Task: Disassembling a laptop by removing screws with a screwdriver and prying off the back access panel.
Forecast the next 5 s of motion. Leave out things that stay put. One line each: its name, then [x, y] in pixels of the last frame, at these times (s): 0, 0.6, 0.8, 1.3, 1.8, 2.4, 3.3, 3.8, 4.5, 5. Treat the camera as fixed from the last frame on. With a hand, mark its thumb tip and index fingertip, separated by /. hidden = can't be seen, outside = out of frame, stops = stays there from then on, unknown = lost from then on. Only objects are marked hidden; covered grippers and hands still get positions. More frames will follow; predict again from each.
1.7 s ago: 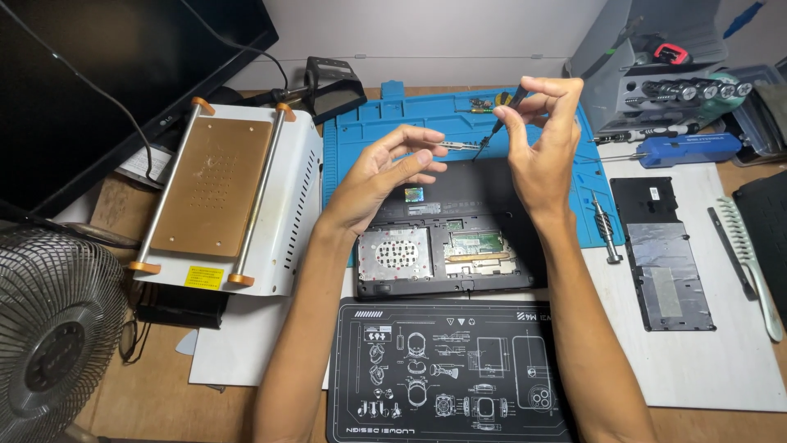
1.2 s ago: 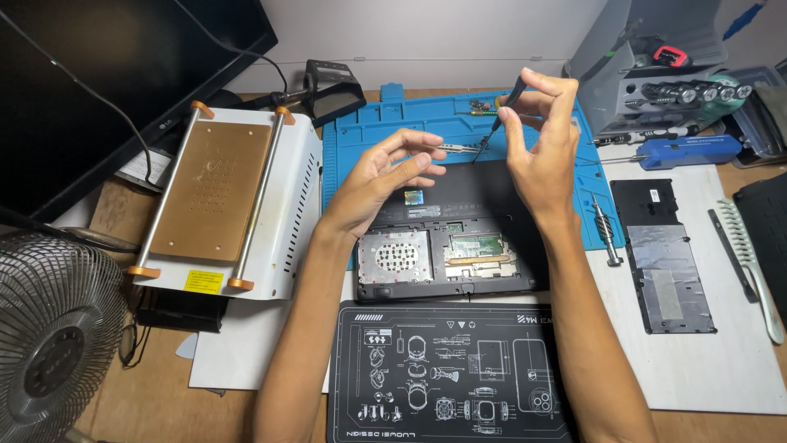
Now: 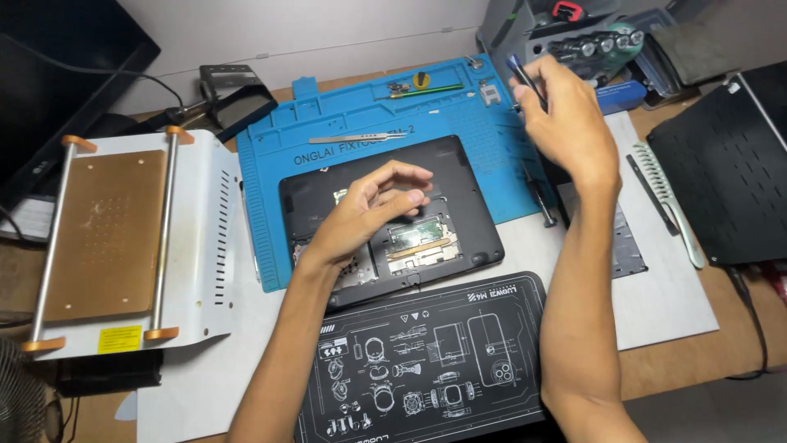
blue-capped precision screwdriver: [528, 86] [578, 117] [572, 118] [574, 117] [637, 80] [577, 56] [505, 96] [487, 113] [382, 182] [469, 104]
black laptop access panel: [619, 234] [577, 187] [569, 186] [574, 191] [600, 172] [469, 138] [335, 185] [330, 209] [382, 271] [350, 160]
left hand: [421, 197]/[431, 180] [487, 243]/[492, 222] [482, 239]/[487, 218] [465, 229]/[470, 206] [462, 222]/[468, 210] [419, 207]/[446, 171] [263, 146]/[269, 145] [278, 155]/[279, 148] [352, 195]/[350, 173] [358, 186]/[324, 122]
right hand: [522, 88]/[520, 92] [551, 141]/[582, 127] [535, 146]/[582, 120] [548, 150]/[576, 137] [607, 94]/[615, 91] [538, 38]/[547, 33] [455, 94]/[446, 92] [433, 121]/[431, 119] [357, 216]/[372, 202] [425, 105]/[418, 62]

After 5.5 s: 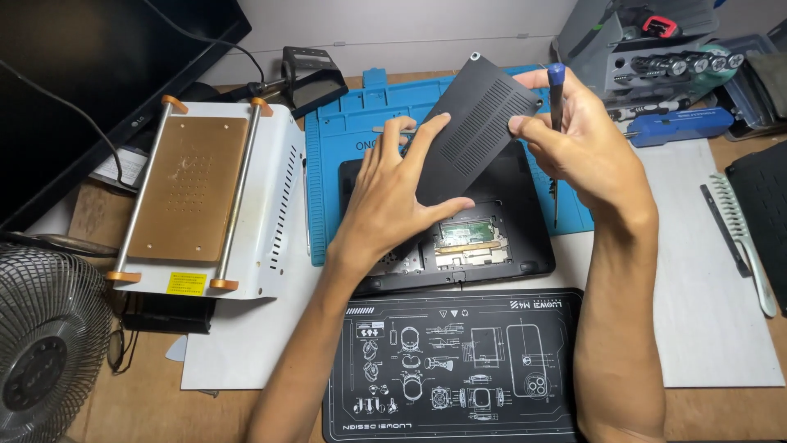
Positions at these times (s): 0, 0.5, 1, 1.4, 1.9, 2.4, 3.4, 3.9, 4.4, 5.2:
blue-capped precision screwdriver: [556, 123] [621, 112] [622, 110] [616, 119] [597, 124] [530, 252] [552, 246] [555, 246] [550, 251] [543, 254]
black laptop access panel: [462, 138] [434, 217] [435, 235] [434, 237] stops
left hand: [472, 204]/[446, 120] [432, 258]/[463, 198] [429, 274]/[465, 225] [430, 276]/[463, 226] [426, 264]/[465, 224] [417, 260]/[472, 220] [437, 269]/[445, 228] [385, 275]/[372, 235] [387, 278]/[372, 238] [438, 276]/[417, 224]
right hand: [513, 120]/[512, 89] [568, 89]/[573, 113] [566, 90]/[572, 115] [555, 98]/[559, 119] [538, 107]/[548, 129] [486, 237]/[500, 229] [509, 251]/[507, 239] [508, 250]/[506, 240] [506, 256]/[505, 244] [506, 257]/[505, 244]

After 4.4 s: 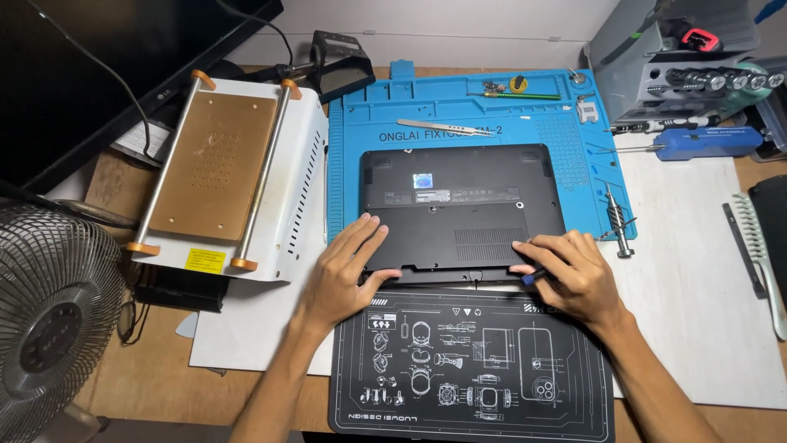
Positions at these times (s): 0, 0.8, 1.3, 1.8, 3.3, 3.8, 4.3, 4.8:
blue-capped precision screwdriver: [566, 258] [559, 261] [563, 261] [565, 258] [564, 272] [567, 269] [568, 270] [568, 276]
left hand: [401, 273]/[389, 232] [452, 275]/[435, 221] [429, 274]/[423, 224] [427, 277]/[428, 224] [424, 275]/[425, 224] [424, 275]/[425, 224] [425, 275]/[426, 224] [450, 287]/[453, 246]
right hand: [521, 260]/[521, 248] [521, 261]/[521, 247] [518, 260]/[519, 248] [513, 266]/[515, 253] [507, 279]/[522, 254] stops

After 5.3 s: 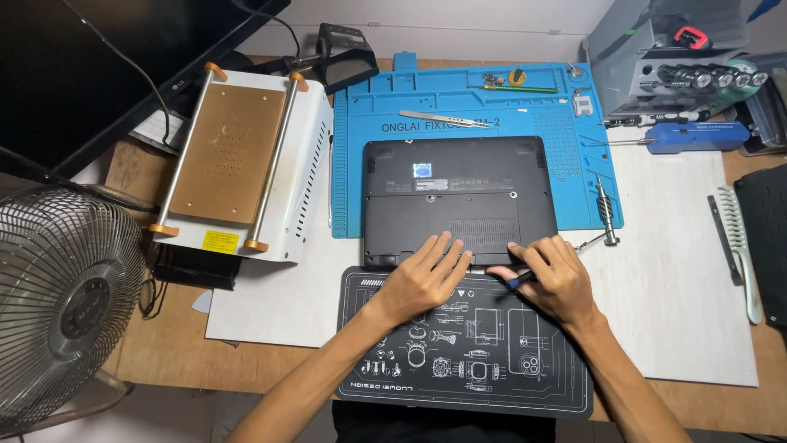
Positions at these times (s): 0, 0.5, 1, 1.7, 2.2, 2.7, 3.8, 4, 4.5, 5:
blue-capped precision screwdriver: [550, 265] [561, 269] [562, 274] [560, 245] [555, 236] [554, 242] [562, 259] stops
left hand: [456, 265]/[470, 257] [459, 268]/[468, 256] [458, 259]/[471, 249] [455, 260]/[466, 254] [456, 261]/[465, 255] [457, 262]/[465, 255] [394, 246]/[398, 231] [357, 232]/[373, 220] [364, 235]/[365, 212] [348, 232]/[368, 204]
right hand: [498, 265]/[513, 251] [521, 256]/[522, 249] [522, 259]/[522, 252] [504, 266]/[518, 214] [498, 274]/[514, 208] [500, 270]/[512, 214] [507, 255]/[522, 232] stops

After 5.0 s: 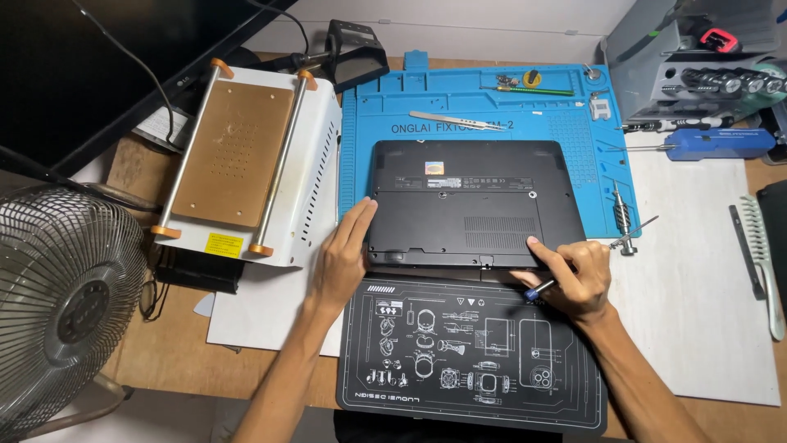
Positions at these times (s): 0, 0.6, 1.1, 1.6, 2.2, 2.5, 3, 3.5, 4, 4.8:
blue-capped precision screwdriver: [572, 271] [580, 268] [581, 270] [582, 271] [579, 270] [571, 270] [565, 270] [556, 263] [552, 256] [542, 282]
black laptop access panel: [455, 223] [456, 218] [457, 217] [458, 220] [457, 220] [459, 223] [458, 225] [455, 212] stops
black laptop: [472, 206] [475, 205] [476, 204] [477, 206] [476, 207] [477, 206] [476, 206] [471, 194] stops
left hand: [355, 235]/[375, 207] [375, 240]/[372, 239] [377, 241]/[376, 241] [407, 263]/[401, 252] [407, 264]/[400, 250] [409, 264]/[407, 252] [417, 263]/[425, 253] [412, 255]/[427, 238] [404, 252]/[426, 232] [420, 255]/[425, 233]
right hand: [517, 264]/[534, 242] [521, 260]/[540, 242] [522, 260]/[542, 242] [523, 261]/[542, 243] [524, 261]/[539, 242] [523, 260]/[526, 246] [518, 265]/[517, 247] [513, 252]/[515, 236] [504, 246]/[511, 229] [508, 301]/[507, 273]

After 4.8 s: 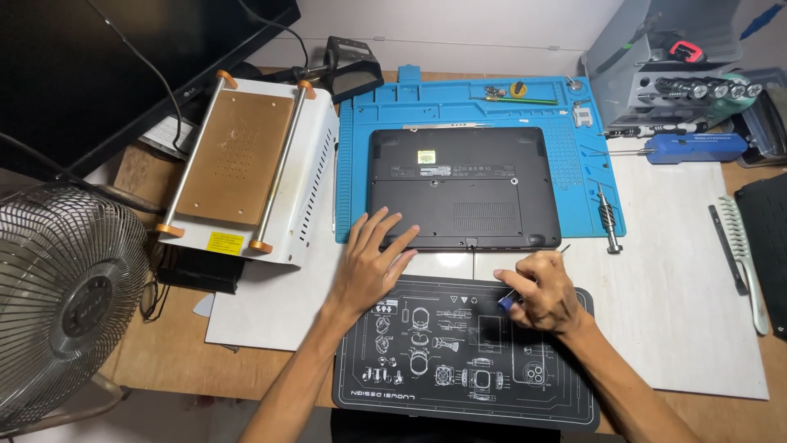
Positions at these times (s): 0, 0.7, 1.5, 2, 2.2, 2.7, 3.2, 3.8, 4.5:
blue-capped precision screwdriver: [531, 278] [510, 239] [512, 223] [507, 153] [487, 128] [465, 122] [508, 180] [521, 193] [545, 191]
left hand: [414, 253]/[419, 231] [411, 231]/[413, 224] [391, 166]/[389, 147] [388, 172]/[389, 158] [387, 172]/[388, 158] [387, 172]/[388, 158] [410, 182]/[410, 169] [439, 205]/[438, 201] [438, 204]/[439, 202]
right hand: [499, 297]/[498, 270] [515, 258]/[507, 257] [525, 238]/[514, 239] [505, 156]/[503, 150] [490, 130]/[487, 124] [469, 123]/[467, 116] [527, 179]/[520, 173] [538, 189]/[532, 187] [561, 186]/[552, 184]

